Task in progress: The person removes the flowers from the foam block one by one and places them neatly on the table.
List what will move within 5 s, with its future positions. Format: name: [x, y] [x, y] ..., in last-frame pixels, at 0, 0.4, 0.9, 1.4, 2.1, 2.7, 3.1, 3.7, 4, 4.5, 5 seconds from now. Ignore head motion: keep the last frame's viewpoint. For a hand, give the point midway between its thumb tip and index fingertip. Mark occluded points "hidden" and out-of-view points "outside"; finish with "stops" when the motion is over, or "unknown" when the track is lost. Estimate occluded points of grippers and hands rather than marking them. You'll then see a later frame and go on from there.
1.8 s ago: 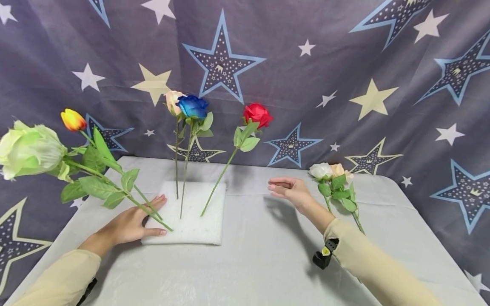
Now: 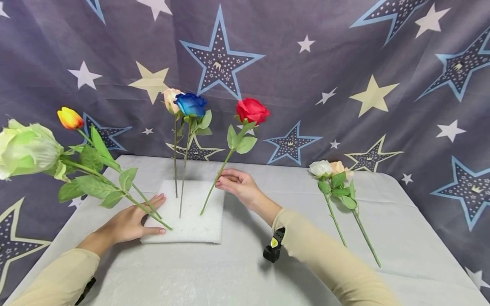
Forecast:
red rose: [234, 147] [239, 149] [230, 139] [241, 140] [277, 151] [293, 171] [306, 186] [314, 200] stops
right hand: [215, 178] [214, 182] [209, 175] [225, 174] [262, 184] [288, 203] [302, 208] [309, 215] [309, 217] [311, 209] [297, 198]

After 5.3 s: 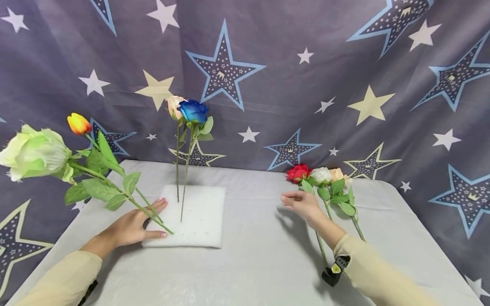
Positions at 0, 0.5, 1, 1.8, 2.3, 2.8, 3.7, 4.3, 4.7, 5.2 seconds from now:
blue rose: [190, 150] [190, 150] [190, 150] [190, 150] [177, 159] [186, 166] [187, 163] [197, 163] [206, 148] [226, 152]
right hand: [277, 196] [241, 184] [213, 178] [186, 187] [178, 201] [178, 201] [182, 192] [185, 188] [191, 175] [216, 176]

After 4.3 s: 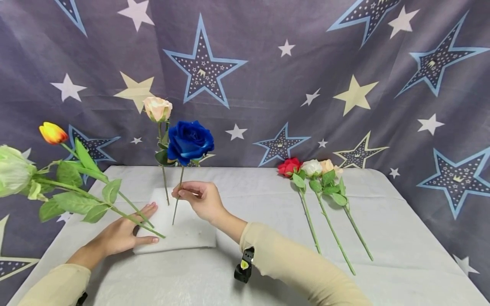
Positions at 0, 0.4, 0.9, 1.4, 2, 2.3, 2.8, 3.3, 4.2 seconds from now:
blue rose: [184, 165] [191, 148] [213, 151] [233, 168] [263, 187] [275, 189] [284, 192] stops
right hand: [172, 191] [177, 178] [203, 176] [229, 185] [258, 197] [270, 199] [280, 199] [280, 204] [277, 190]

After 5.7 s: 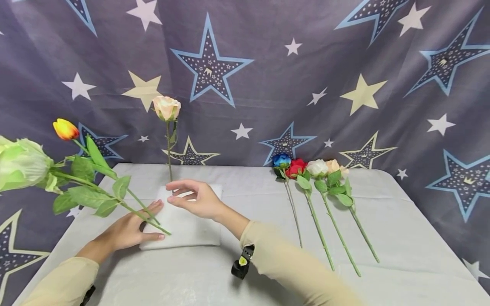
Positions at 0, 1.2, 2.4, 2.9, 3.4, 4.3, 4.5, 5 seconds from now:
pale green rose: [71, 178] [104, 184] [200, 163] [200, 163] [199, 151] [225, 159] [226, 166] [241, 186]
right hand: [165, 193] [143, 214] [182, 194] [179, 192] [178, 184] [212, 183] [216, 189] [234, 205]

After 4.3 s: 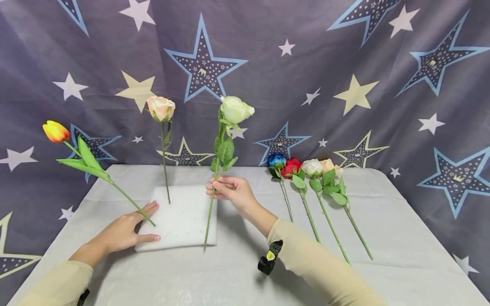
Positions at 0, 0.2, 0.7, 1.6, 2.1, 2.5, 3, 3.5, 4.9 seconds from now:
pale green rose: [220, 159] [222, 166] [236, 186] [269, 197] stops
right hand: [207, 183] [211, 189] [229, 206] [263, 210] [262, 211] [267, 210] [259, 203] [231, 191] [167, 167]

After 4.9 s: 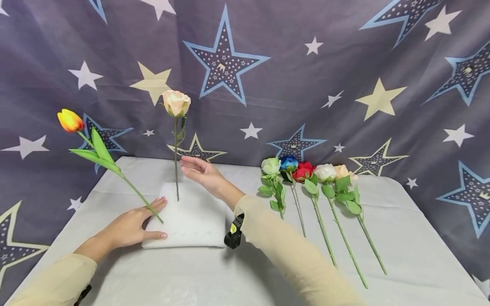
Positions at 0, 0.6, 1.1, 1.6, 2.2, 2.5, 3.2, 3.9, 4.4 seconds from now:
peach rose with dark stem: [175, 138] [159, 171] [180, 182] [191, 167] [193, 153] [199, 154] [232, 162] [246, 190] [260, 199]
right hand: [179, 164] [167, 195] [171, 195] [176, 191] [178, 184] [185, 185] [224, 189] [240, 208] [254, 212]

